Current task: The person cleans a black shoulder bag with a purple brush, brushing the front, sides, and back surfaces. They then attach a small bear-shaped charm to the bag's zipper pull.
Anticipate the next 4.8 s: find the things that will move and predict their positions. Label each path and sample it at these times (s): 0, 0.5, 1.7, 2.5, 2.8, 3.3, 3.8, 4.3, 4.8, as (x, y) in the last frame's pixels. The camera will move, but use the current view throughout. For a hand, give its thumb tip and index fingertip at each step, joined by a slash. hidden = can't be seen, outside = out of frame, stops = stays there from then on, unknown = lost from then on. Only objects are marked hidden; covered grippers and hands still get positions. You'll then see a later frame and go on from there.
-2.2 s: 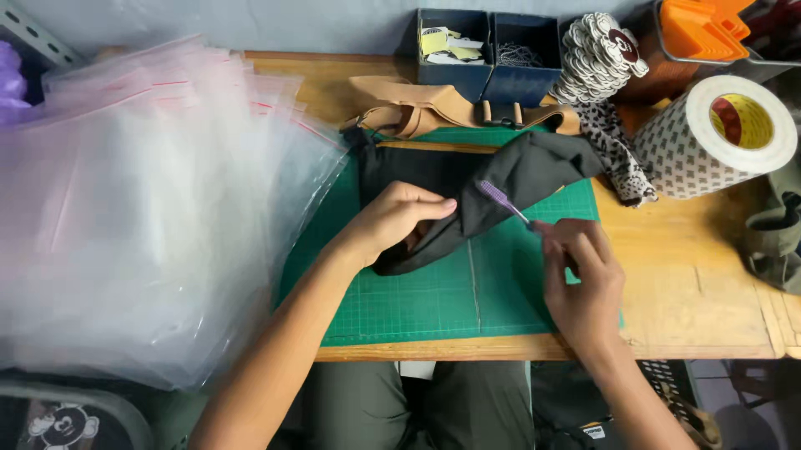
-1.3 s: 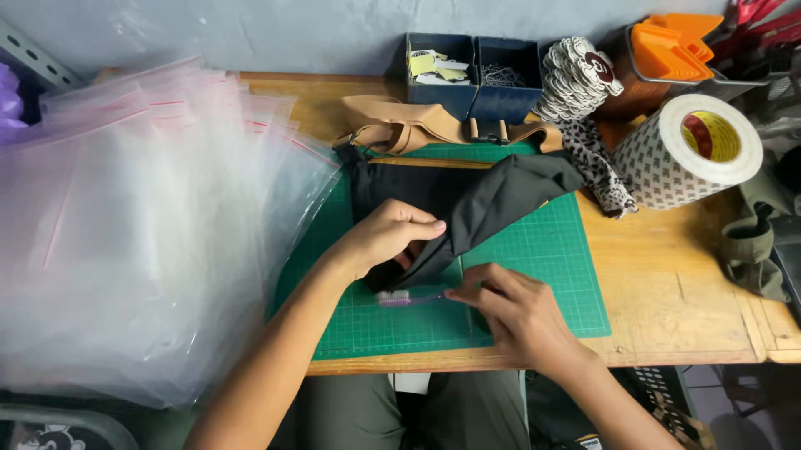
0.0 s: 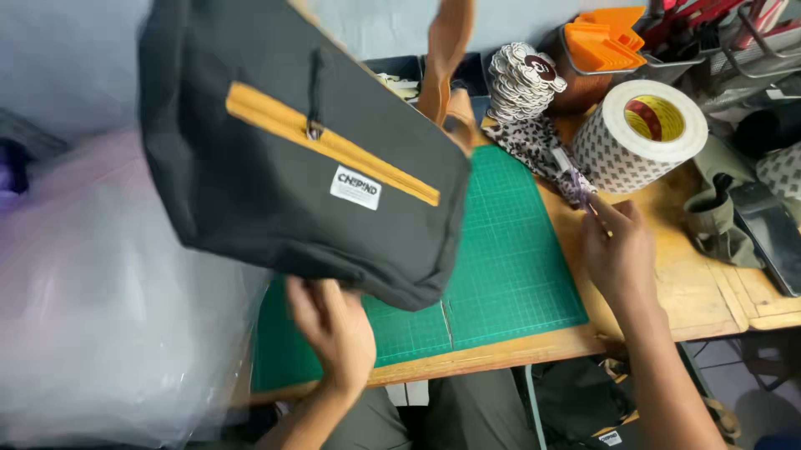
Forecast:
black shoulder bag with tan strap: (313, 156) (437, 254) (414, 271) (412, 291) (403, 277) (401, 281) (410, 276) (412, 275) (408, 268)
purple toothbrush: (591, 207) hidden hidden (522, 205) stops
left hand: (327, 269)/(323, 253) (492, 375)/(502, 377) (375, 219)/(376, 205) (331, 152)/(319, 148) (210, 129)/(211, 142) (263, 131)/(243, 119) (227, 137)/(191, 116) (222, 145)/(187, 118) (221, 173)/(212, 137)
right hand: (590, 216)/(587, 194) (545, 223)/(539, 209) (489, 191)/(490, 177) (492, 173)/(505, 132) (535, 173)/(527, 142) (508, 166)/(495, 148) (510, 166)/(507, 174) (532, 161)/(519, 175) (537, 170)/(506, 162)

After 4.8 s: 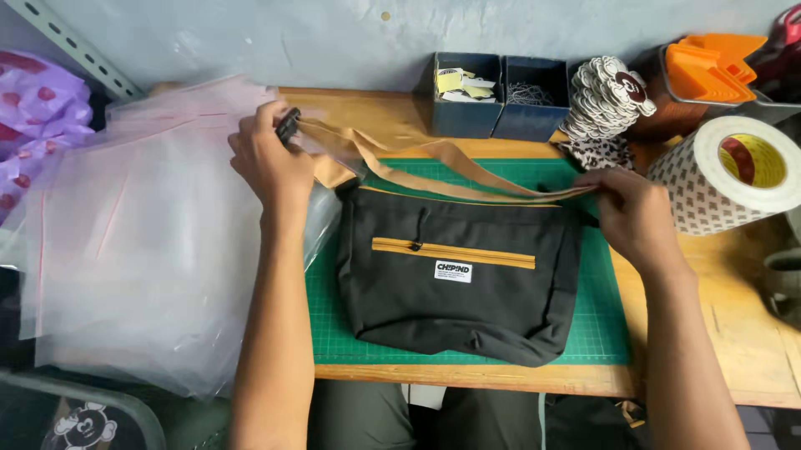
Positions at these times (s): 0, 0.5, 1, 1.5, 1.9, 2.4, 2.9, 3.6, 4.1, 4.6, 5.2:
black shoulder bag with tan strap: (457, 274) (460, 279) (456, 286) (452, 289) (453, 290) (455, 290) (473, 284) (472, 284) (477, 290) (468, 286) (470, 269)
left hand: (287, 146)/(287, 110) (427, 198)/(457, 149) (413, 205)/(416, 202) (410, 195)/(398, 200) (391, 195)/(382, 200) (407, 192)/(398, 186) (456, 220)/(452, 205) (460, 210)/(469, 195) (486, 204)/(482, 193) (447, 205)/(426, 192) (432, 191)/(417, 186)
right hand: (611, 198)/(578, 183) (533, 201)/(525, 172) (466, 168)/(420, 157) (478, 183)/(483, 175) (486, 204)/(492, 195) (487, 198)/(488, 175) (520, 197)/(522, 157) (510, 211)/(511, 190) (514, 233)/(512, 249) (542, 206)/(531, 230) (511, 209)/(512, 207)

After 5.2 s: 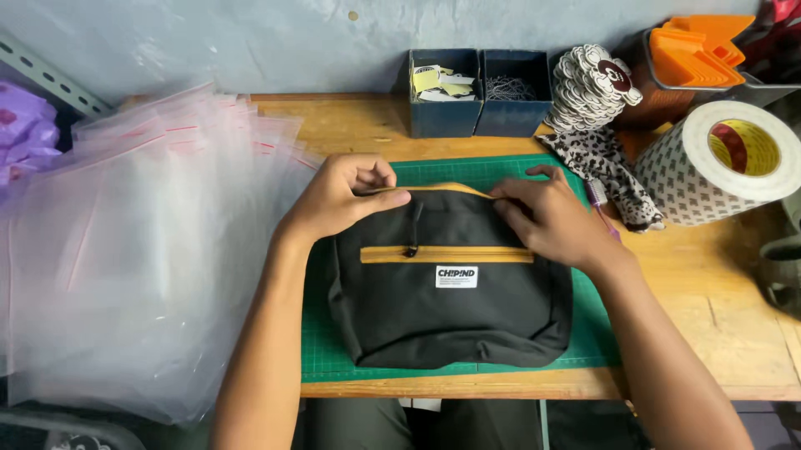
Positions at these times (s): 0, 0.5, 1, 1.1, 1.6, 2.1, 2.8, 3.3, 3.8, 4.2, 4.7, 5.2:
black shoulder bag with tan strap: (453, 278) (453, 289) (461, 276) (460, 278) (465, 278) (478, 282) (479, 287) (458, 269) (446, 265) (448, 269) stops
left hand: (408, 198)/(392, 194) (417, 232)/(399, 231) (432, 200)/(408, 204) (432, 212)/(402, 211) (413, 200)/(398, 206) (426, 191)/(410, 208) (431, 189)/(404, 212) (410, 194)/(384, 199) (516, 214)/(486, 184) (521, 206)/(511, 207) (527, 195)/(538, 185) (522, 198)/(523, 193)
right hand: (493, 211)/(494, 209) (444, 244)/(459, 227) (448, 231)/(462, 219) (449, 231)/(462, 224) (469, 208)/(483, 231) (455, 217)/(448, 210) (434, 228)/(439, 224) (421, 191)/(420, 185) (536, 174)/(547, 176) (538, 193)/(546, 189) (555, 165)/(549, 163) (539, 191)/(533, 177)

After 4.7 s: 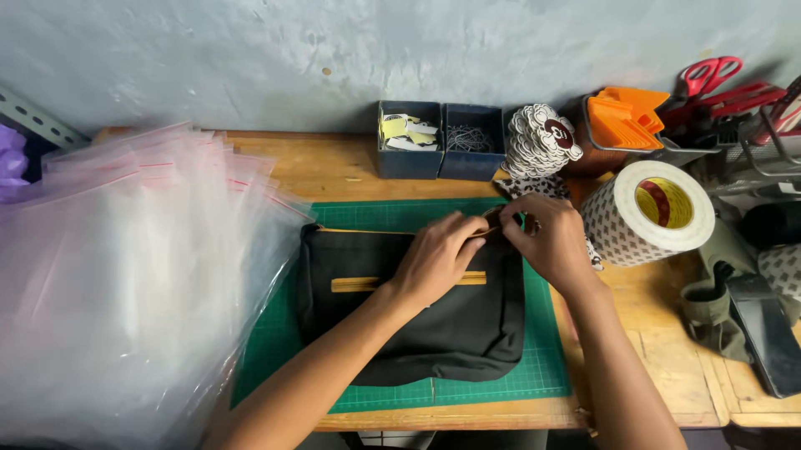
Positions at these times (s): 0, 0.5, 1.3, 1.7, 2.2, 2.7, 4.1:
thin tag loop string: hidden hidden hidden hidden hidden (465, 126) (500, 226)
left hand: (481, 239)/(491, 230) (479, 241)/(480, 235) (476, 242)/(477, 228) (485, 234)/(477, 233) (481, 220)/(480, 225) stops
right hand: (507, 212)/(502, 210) (493, 235)/(487, 223) (497, 216)/(496, 193) (476, 221)/(478, 200) (473, 128)/(470, 127) (470, 101)/(470, 99) (508, 200)/(494, 195)

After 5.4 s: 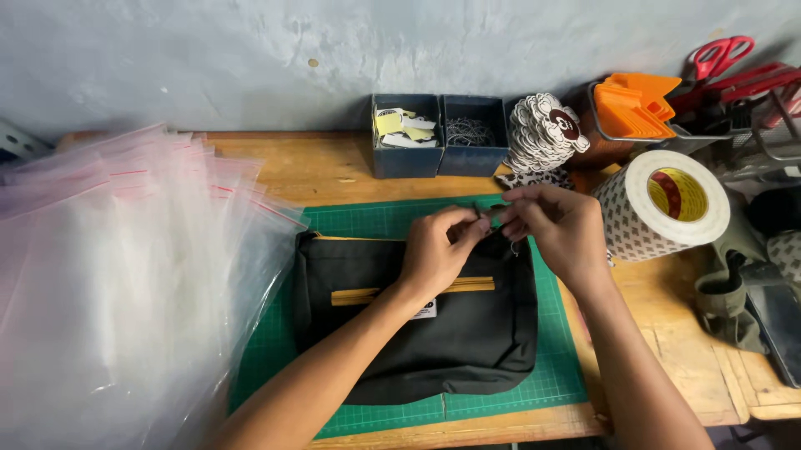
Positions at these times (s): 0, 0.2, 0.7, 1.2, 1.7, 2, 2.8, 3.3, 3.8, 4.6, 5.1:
thin tag loop string: (511, 233) (505, 220) (483, 220) (484, 217) (482, 218) (487, 213) (486, 219) (491, 230) (481, 227) (490, 219) (484, 221)
left hand: (490, 221)/(485, 223) (485, 219)/(484, 223) (481, 218)/(483, 228) (484, 218)/(482, 222) (477, 215)/(476, 222) (485, 216)/(480, 219) (482, 222)/(481, 220) (482, 226)/(478, 224) (481, 221)/(480, 215) (478, 213)/(484, 212) (476, 209)/(482, 208)
right hand: (519, 206)/(502, 198) (514, 212)/(511, 184) (491, 222)/(495, 220) (492, 219)/(494, 216) (492, 217)/(492, 213) (497, 212)/(496, 206) (492, 204)/(492, 204) (566, 169)/(557, 174) (474, 233)/(484, 219) (502, 211)/(508, 210) (494, 221)/(497, 219)

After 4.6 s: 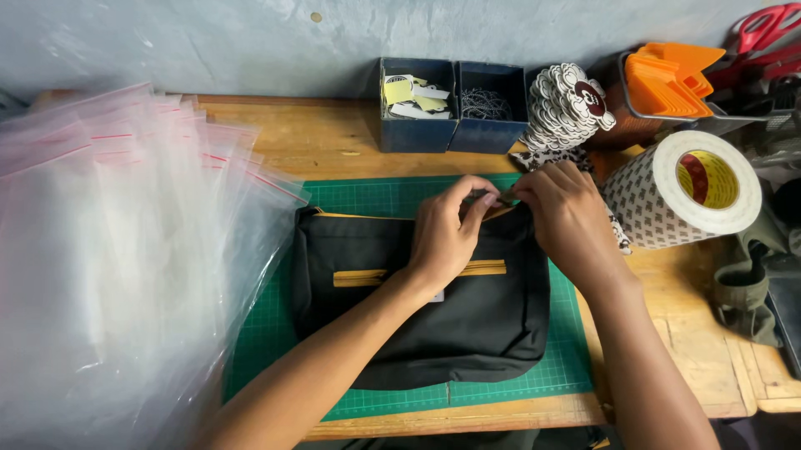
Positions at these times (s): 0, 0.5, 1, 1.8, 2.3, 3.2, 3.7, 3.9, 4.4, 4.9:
thin tag loop string: (504, 200) (499, 202) (492, 207) (495, 202) (486, 202) (500, 204) (514, 205) (514, 205) (500, 201) (494, 203)
bear-shaped tag: (589, 100) (589, 100) (589, 100) (589, 100) (589, 100) (589, 100) (591, 105) (594, 108) (589, 183) (560, 207)
left hand: (493, 193)/(500, 192) (491, 189)/(498, 188) (494, 190)/(496, 188) (482, 207)/(482, 177) (463, 203)/(461, 171) (507, 207)/(512, 217) (516, 212)/(519, 210) (517, 213)/(518, 211) (510, 209)/(511, 202) (506, 207)/(507, 198)
right hand: (518, 192)/(524, 191) (509, 203)/(512, 201) (501, 210)/(504, 206) (508, 189)/(509, 187) (541, 168)/(544, 164) (501, 206)/(502, 198) (585, 145)/(582, 133) (588, 144)/(588, 127) (599, 167)/(601, 164) (566, 182)/(565, 173)

